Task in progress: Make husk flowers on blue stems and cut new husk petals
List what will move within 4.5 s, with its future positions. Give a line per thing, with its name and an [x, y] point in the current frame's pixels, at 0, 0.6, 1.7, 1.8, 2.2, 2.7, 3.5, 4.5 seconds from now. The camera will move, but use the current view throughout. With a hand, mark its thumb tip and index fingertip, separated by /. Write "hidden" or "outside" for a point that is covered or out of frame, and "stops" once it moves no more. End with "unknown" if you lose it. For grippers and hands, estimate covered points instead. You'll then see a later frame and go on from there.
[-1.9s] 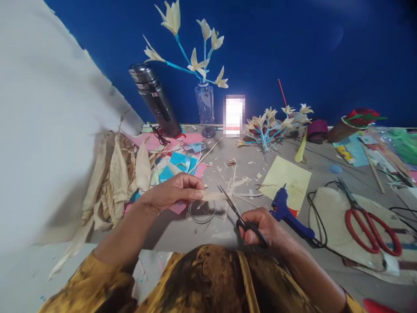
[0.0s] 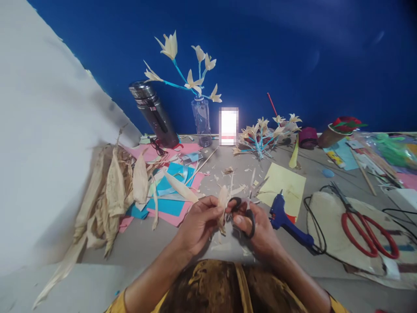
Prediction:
black-handled scissors: [246, 210] [249, 199] [247, 222] [243, 226] [242, 229] [243, 231] [254, 201] [258, 202]
pale corn husk strip: [223, 207] [228, 219] [216, 205] [216, 205] [217, 212] [215, 220] [216, 234] [216, 234]
left hand: [227, 209]/[220, 209] [233, 213]/[226, 217] [220, 206]/[216, 205] [220, 207]/[216, 207] [219, 212]/[219, 208] [229, 205]/[222, 210] [238, 202]/[233, 205] [241, 204]/[235, 209]
right hand: [232, 217]/[230, 210] [231, 205]/[235, 203] [239, 238]/[242, 232] [239, 247]/[244, 238] [234, 245]/[254, 239] [235, 245]/[259, 238] [233, 205]/[239, 202] [236, 206]/[241, 203]

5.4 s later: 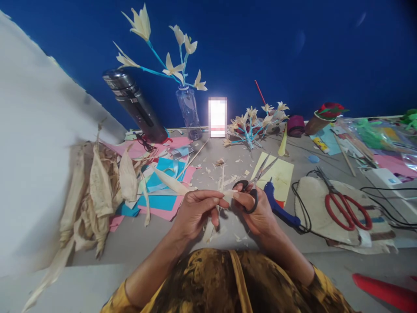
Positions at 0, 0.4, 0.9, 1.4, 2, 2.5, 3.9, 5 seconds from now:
black-handled scissors: [251, 187] [250, 185] [251, 176] [248, 173] [245, 176] [243, 178] [244, 180] [240, 179]
small corn husk petal: [228, 197] [228, 193] [227, 186] [224, 185] [226, 185] [225, 187] [225, 187] [223, 183]
left hand: [221, 200]/[223, 197] [215, 191]/[217, 202] [216, 186]/[221, 183] [218, 179]/[216, 190] [221, 184]/[222, 185] [226, 188]/[221, 189] [221, 189]/[217, 194] [225, 186]/[219, 187]
right hand: [234, 194]/[239, 191] [234, 191]/[238, 190] [235, 181]/[238, 182] [233, 178]/[237, 180] [230, 182]/[233, 185] [228, 183]/[229, 182] [227, 185]/[231, 186] [225, 185]/[228, 183]

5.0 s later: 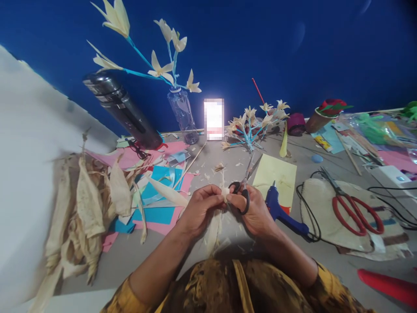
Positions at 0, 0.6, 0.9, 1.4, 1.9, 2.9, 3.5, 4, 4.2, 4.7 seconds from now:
black-handled scissors: [242, 189] [221, 207] [221, 207] [220, 208] [239, 194] [248, 192] [222, 208] [219, 211] stops
small corn husk petal: [225, 194] [209, 184] [209, 184] [206, 182] [216, 197] [224, 194] [207, 185] [205, 185] stops
left hand: [227, 197]/[221, 199] [210, 186]/[207, 190] [210, 187]/[207, 191] [208, 188]/[203, 191] [215, 198]/[214, 189] [226, 195]/[221, 196] [207, 187]/[205, 191] [206, 187]/[201, 192] [206, 187]/[201, 193] [203, 187]/[198, 192]
right hand: [227, 197]/[230, 193] [214, 213]/[221, 232] [212, 215]/[223, 233] [212, 217]/[226, 233] [224, 197]/[224, 200] [229, 195]/[232, 194] [214, 214]/[220, 230] [206, 221]/[220, 230] [207, 222]/[222, 232] [206, 225]/[223, 233]

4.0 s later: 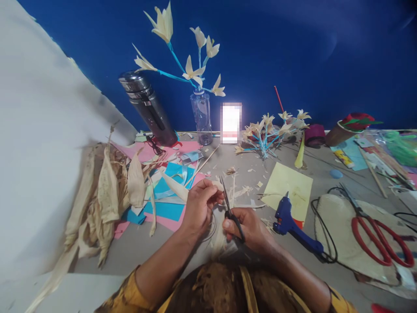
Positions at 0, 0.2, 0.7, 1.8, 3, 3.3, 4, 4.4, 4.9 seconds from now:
black-handled scissors: [230, 214] [230, 214] [230, 215] [231, 219] [234, 215] [251, 204] [254, 203] [261, 203] [259, 204]
small corn husk petal: [218, 186] [218, 186] [216, 186] [218, 193] [220, 197] [232, 204] [233, 206] [237, 212] [238, 212]
left hand: [220, 188]/[215, 193] [220, 188]/[214, 193] [217, 187]/[212, 192] [219, 194]/[215, 194] [220, 199]/[217, 199] [232, 205]/[228, 206] [239, 209]/[233, 210] [232, 201]/[232, 209] [242, 211]/[231, 215]
right hand: [219, 222]/[229, 233] [218, 223]/[231, 236] [217, 225]/[232, 236] [223, 228]/[234, 241] [223, 223]/[233, 236] [229, 212]/[235, 207] [233, 212]/[241, 206] [239, 212]/[244, 211] [237, 215]/[243, 209]

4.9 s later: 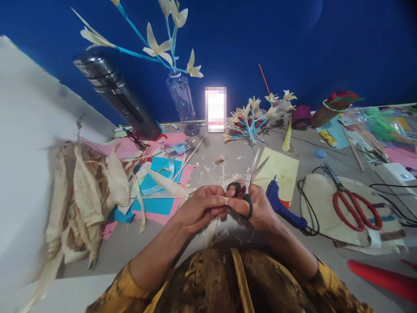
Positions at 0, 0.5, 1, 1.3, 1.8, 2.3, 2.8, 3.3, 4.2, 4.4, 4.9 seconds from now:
black-handled scissors: [246, 190] [257, 187] [250, 189] [250, 185] [249, 187] [251, 184] [258, 180] [254, 185] [254, 187] [245, 195] [225, 203]
small corn husk petal: [225, 201] [231, 191] [225, 189] [230, 192] [231, 196] [229, 200] [230, 193] [230, 188] [212, 174] [211, 182] [213, 194]
left hand: [229, 199]/[219, 204] [231, 193]/[227, 193] [227, 190]/[223, 193] [231, 194]/[227, 189] [233, 198]/[225, 202] [230, 199]/[223, 203] [229, 197]/[226, 201] [230, 191]/[226, 192] [216, 177]/[210, 183] [215, 185]/[212, 187] [213, 193]/[210, 200]
right hand: [224, 204]/[231, 197] [233, 188]/[238, 187] [228, 191]/[232, 192] [230, 194]/[233, 188] [228, 197]/[234, 192] [242, 185]/[238, 188] [241, 187]/[245, 192] [237, 192]/[238, 185] [236, 194]/[238, 195] [236, 207]/[231, 215] [216, 221]/[222, 212]

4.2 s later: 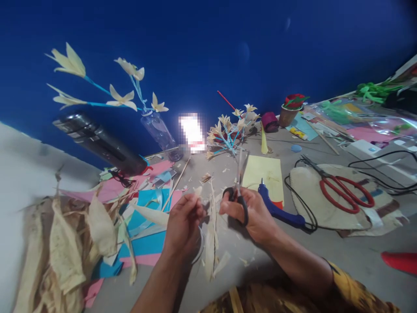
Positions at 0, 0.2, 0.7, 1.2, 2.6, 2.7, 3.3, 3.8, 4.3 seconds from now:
black-handled scissors: [237, 196] [227, 205] [212, 220] [226, 212] [262, 226] [274, 230] [256, 234] [241, 210] [253, 194]
pale corn husk strip: [210, 254] [210, 254] [210, 254] [210, 254] [210, 254] [210, 254] [214, 240] [218, 226] [221, 222]
small corn husk petal: [197, 193] [194, 200] [198, 213] [178, 178] hidden hidden hidden hidden hidden
left hand: [201, 195]/[198, 202] [197, 202]/[197, 206] [196, 211]/[197, 220] [179, 185]/[177, 190] [193, 178]/[196, 184] [199, 202]/[199, 214] [207, 244]/[206, 253] [213, 233]/[210, 245] [205, 235]/[207, 237]
right hand: [219, 207]/[225, 207] [218, 220]/[218, 231] [204, 242]/[212, 231] [228, 226]/[224, 226] [271, 267]/[248, 242] [292, 261]/[256, 241] [265, 262]/[247, 250] [230, 231]/[235, 223] [237, 206]/[243, 203]

